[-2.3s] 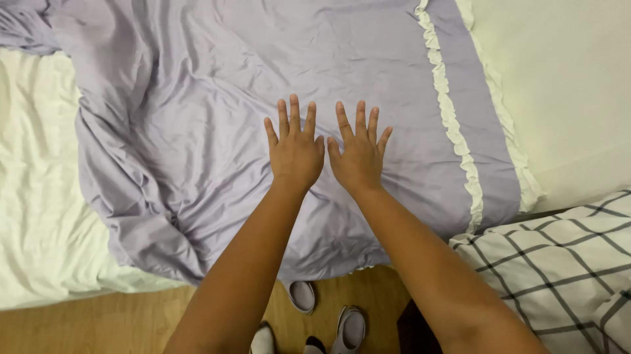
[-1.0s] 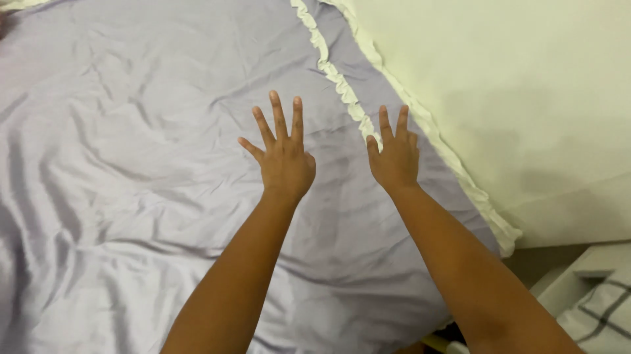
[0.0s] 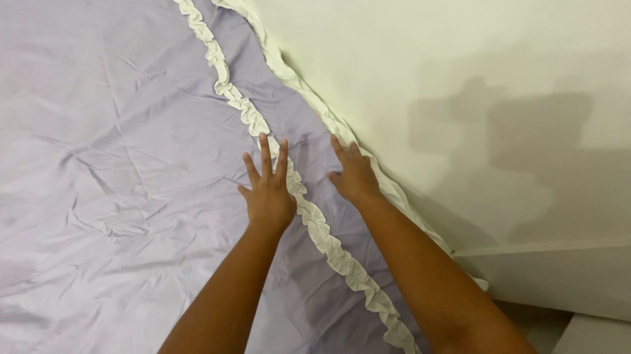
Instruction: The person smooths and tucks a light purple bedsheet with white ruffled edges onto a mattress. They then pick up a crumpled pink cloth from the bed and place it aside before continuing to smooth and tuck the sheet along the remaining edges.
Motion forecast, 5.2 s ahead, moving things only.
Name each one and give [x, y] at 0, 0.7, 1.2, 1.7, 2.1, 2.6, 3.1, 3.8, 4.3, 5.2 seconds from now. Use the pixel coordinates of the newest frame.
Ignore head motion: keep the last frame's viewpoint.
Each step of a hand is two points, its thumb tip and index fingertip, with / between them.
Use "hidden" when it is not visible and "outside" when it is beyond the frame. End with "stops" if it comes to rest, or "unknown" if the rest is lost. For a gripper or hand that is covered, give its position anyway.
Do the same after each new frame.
light purple bedsheet with white ruffles: [148, 197] [137, 194] [136, 179] [135, 181] [135, 182] [161, 174] [187, 165] [173, 165] [190, 172] [186, 168]
left hand: [282, 198]/[285, 141] [320, 198]/[313, 169] [316, 217]/[288, 159] [305, 205]/[272, 154] [287, 205]/[261, 148] [310, 226]/[294, 158] [325, 249]/[325, 175] [334, 242]/[324, 168] [351, 229]/[316, 166] [311, 182]/[290, 142]
right hand: [330, 177]/[333, 135] [362, 156]/[352, 141] [331, 182]/[333, 160] [324, 197]/[327, 158] [330, 197]/[336, 159] [352, 203]/[361, 171] [352, 186]/[350, 163] [361, 180]/[362, 152] [356, 193]/[355, 154] [347, 193]/[353, 155]

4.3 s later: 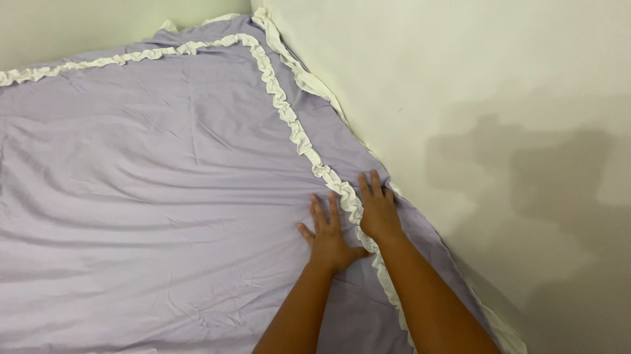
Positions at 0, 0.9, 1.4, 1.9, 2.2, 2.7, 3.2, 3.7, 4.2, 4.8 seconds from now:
light purple bedsheet with white ruffles: [192, 216] [185, 214] [176, 217] [189, 222] [183, 232] [138, 272] [120, 276] [107, 289] [89, 287] [130, 275]
left hand: [372, 256]/[327, 193] [322, 211]/[295, 170] [316, 216]/[296, 180] [321, 199]/[312, 177] [296, 221]/[289, 198] [194, 284]/[178, 261] [138, 314]/[110, 289] outside/[86, 339] outside outside/[58, 346]
right hand: [368, 214]/[362, 174] [359, 216]/[360, 175] [307, 187]/[324, 156] [322, 187]/[336, 161] [324, 203]/[331, 180] [204, 286]/[204, 253] [137, 337]/[139, 297] outside/[145, 310] [111, 353]/[129, 304] outside/[93, 330]

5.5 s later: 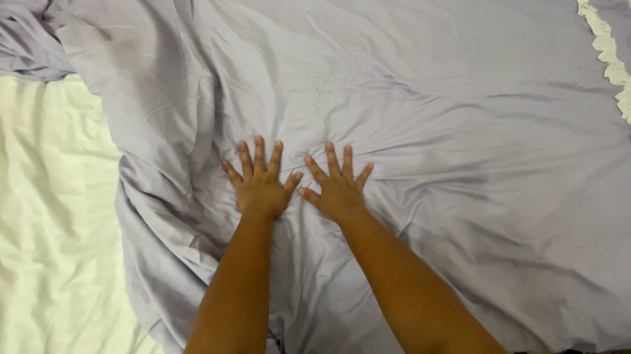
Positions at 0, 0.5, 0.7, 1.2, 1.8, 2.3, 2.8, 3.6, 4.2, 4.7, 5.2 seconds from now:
light purple bedsheet with white ruffles: [345, 108] [409, 126] [439, 131] [467, 144] [465, 135] [460, 138] [454, 146] [449, 142] [448, 152] [442, 147] [434, 150]
left hand: [302, 175]/[279, 144] [359, 181]/[353, 153] [373, 190]/[371, 161] [341, 196]/[307, 158] [355, 188]/[357, 188] [334, 192]/[324, 191] [313, 221]/[302, 197] [314, 235]/[328, 164] [312, 231]/[318, 167] [310, 223]/[309, 165] [316, 211]/[298, 182]
right hand: [300, 195]/[308, 158] [373, 176]/[382, 150] [396, 182]/[403, 158] [357, 219]/[366, 179] [360, 212]/[367, 185] [361, 216]/[354, 196] [356, 217]/[366, 199] [363, 236]/[369, 205] [352, 238]/[373, 194] [340, 217]/[378, 182] [319, 217]/[325, 156]

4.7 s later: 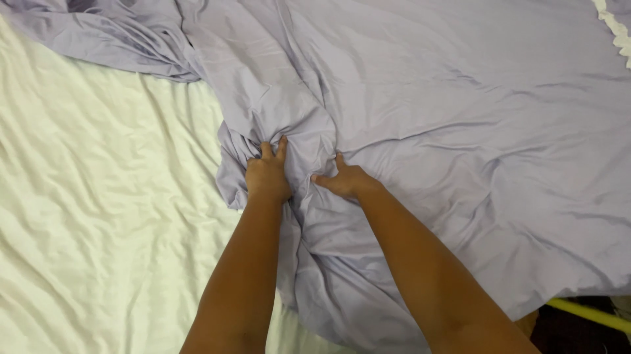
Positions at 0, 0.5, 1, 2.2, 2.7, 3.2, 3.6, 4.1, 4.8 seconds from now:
light purple bedsheet with white ruffles: [394, 113] [387, 113] [377, 107] [375, 111] [359, 107] [369, 108] [366, 103] [364, 109] [363, 103]
left hand: [285, 190]/[281, 136] [290, 178]/[272, 152] [303, 171]/[272, 123] [258, 156]/[245, 155] [225, 159]/[212, 125] [290, 172]/[271, 132] [287, 174]/[272, 147] [269, 161]/[256, 165] [201, 131]/[183, 123]
right hand: [311, 180]/[344, 152] [293, 181]/[295, 125] [305, 176]/[307, 127] [301, 181]/[314, 142] [293, 184]/[305, 137] [297, 185]/[309, 141] [294, 185]/[305, 141] [291, 172]/[318, 137] [288, 166]/[316, 133]

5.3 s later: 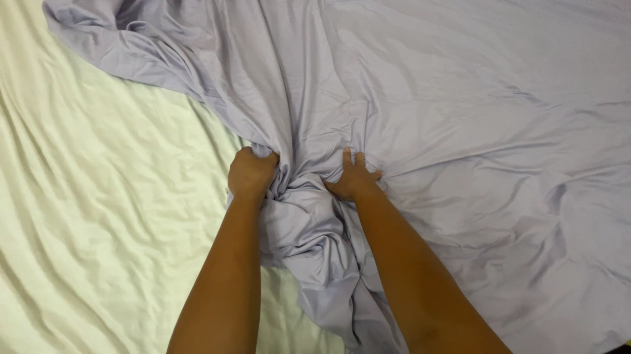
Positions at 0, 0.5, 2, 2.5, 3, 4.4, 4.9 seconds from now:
light purple bedsheet with white ruffles: [404, 123] [407, 126] [408, 129] [420, 130] [449, 151] [411, 163] [399, 173]
left hand: [276, 156]/[254, 158] [235, 169]/[204, 136] [286, 214]/[285, 185] [304, 216]/[284, 165] [317, 193]/[293, 163] [300, 253]/[290, 194] [247, 184]/[244, 178]
right hand: [317, 182]/[349, 148] [323, 182]/[356, 150] [331, 198]/[355, 161] [318, 200]/[331, 172] [326, 196]/[359, 159] [324, 257]/[348, 226] [276, 240]/[316, 214]

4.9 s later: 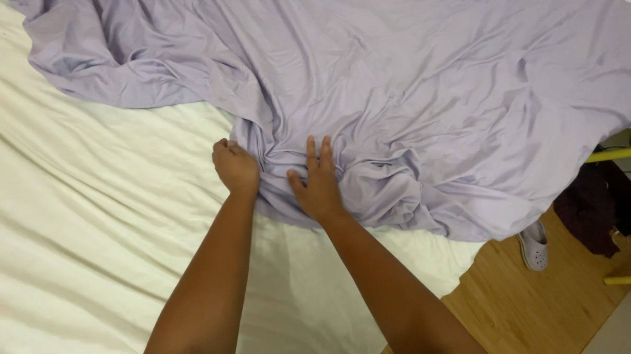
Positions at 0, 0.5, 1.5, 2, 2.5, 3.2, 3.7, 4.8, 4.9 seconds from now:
light purple bedsheet with white ruffles: [365, 74] [359, 71] [270, 36] [281, 46] [275, 50] [256, 27] [244, 2] [277, 31] [276, 31]
left hand: [231, 142]/[222, 140] [269, 143]/[259, 142] [195, 119]/[222, 118] [208, 142]/[219, 127] [180, 127]/[202, 125] [169, 113]/[194, 110] [182, 109]/[168, 86] [192, 89]/[195, 82] [185, 92]/[179, 80]
right hand: [289, 174]/[313, 136] [279, 173]/[277, 137] [236, 136]/[243, 116] [241, 162]/[270, 141] [242, 163]/[276, 150] [262, 152]/[292, 137] [205, 116]/[228, 92] [211, 158]/[264, 134] [210, 160]/[260, 135]

